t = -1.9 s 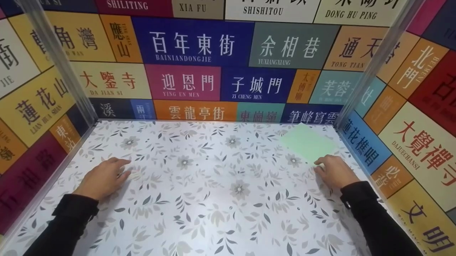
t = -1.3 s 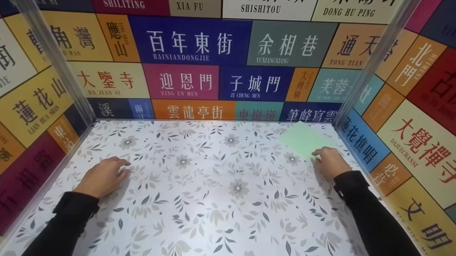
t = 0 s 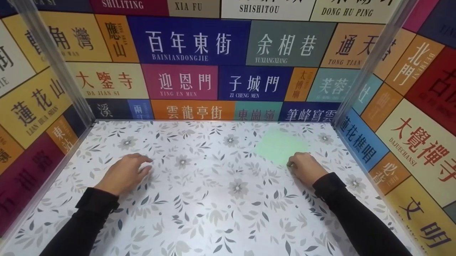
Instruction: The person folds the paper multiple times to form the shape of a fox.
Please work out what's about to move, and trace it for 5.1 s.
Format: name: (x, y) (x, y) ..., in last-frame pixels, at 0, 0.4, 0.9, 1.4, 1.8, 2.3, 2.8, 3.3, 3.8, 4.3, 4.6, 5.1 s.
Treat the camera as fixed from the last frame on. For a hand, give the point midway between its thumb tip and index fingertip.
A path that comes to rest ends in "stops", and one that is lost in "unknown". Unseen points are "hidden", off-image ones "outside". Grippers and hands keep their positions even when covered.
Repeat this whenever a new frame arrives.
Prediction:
light green paper: (282, 147) (269, 152) (253, 158) (244, 163) (236, 167) (227, 172) (225, 172) (225, 172) (225, 173) (227, 173) (228, 175) (228, 180)
left hand: (156, 162) (169, 161) (194, 161) (213, 166) (221, 170) (223, 173) (220, 176) (219, 177) (219, 177) (219, 181) (218, 183) (217, 185)
right hand: (294, 163) (284, 169) (272, 175) (264, 179) (258, 182) (250, 186) (246, 186) (247, 182) stops

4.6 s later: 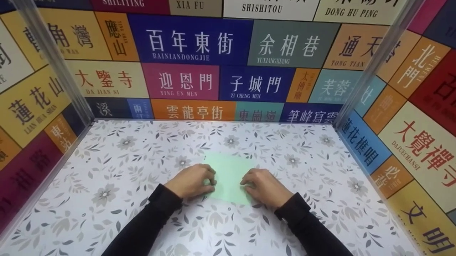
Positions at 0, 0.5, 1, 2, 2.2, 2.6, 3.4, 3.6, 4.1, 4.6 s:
light green paper: (229, 177) (228, 182) (227, 186) stops
left hand: (218, 185) (217, 186) (218, 188) (220, 174) (218, 169) (218, 159) (218, 152) stops

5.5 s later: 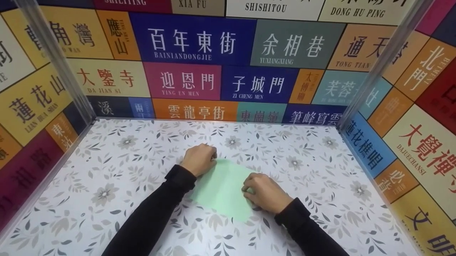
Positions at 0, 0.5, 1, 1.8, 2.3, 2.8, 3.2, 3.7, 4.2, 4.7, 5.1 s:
light green paper: (226, 187) (226, 187) (226, 187) (228, 190) (231, 191) (234, 192) (236, 190) (234, 189) (230, 183) stops
left hand: (219, 156) (222, 156) (223, 161) (226, 169) (231, 173) (234, 187) (235, 193) (233, 192) (228, 185) (230, 185) (232, 188)

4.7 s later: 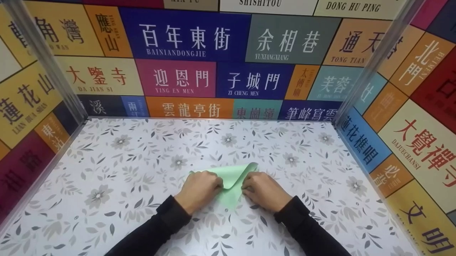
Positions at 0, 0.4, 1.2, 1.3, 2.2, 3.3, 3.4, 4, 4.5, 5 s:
left hand: (226, 184) (229, 187) (233, 193) (232, 194) (234, 198) (234, 200) (234, 199) (236, 198) stops
right hand: (246, 189) (246, 189) (246, 191) (246, 191) (247, 189) (244, 174) stops

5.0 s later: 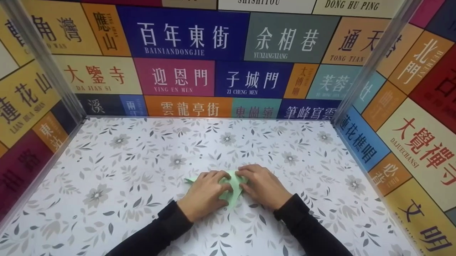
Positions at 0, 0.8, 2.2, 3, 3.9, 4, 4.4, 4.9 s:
left hand: (234, 194) (233, 196) (233, 200) (230, 199) (227, 191) stops
right hand: (243, 176) (243, 186) (242, 189) (241, 191) (241, 191) (241, 190) (239, 178) (230, 169)

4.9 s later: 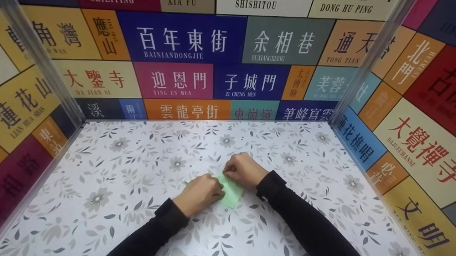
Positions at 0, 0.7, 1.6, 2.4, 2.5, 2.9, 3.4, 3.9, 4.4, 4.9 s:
right hand: (230, 170) (227, 170) (230, 167) (241, 164) (243, 164) (253, 162) (260, 161) (260, 158) (247, 169) (240, 181)

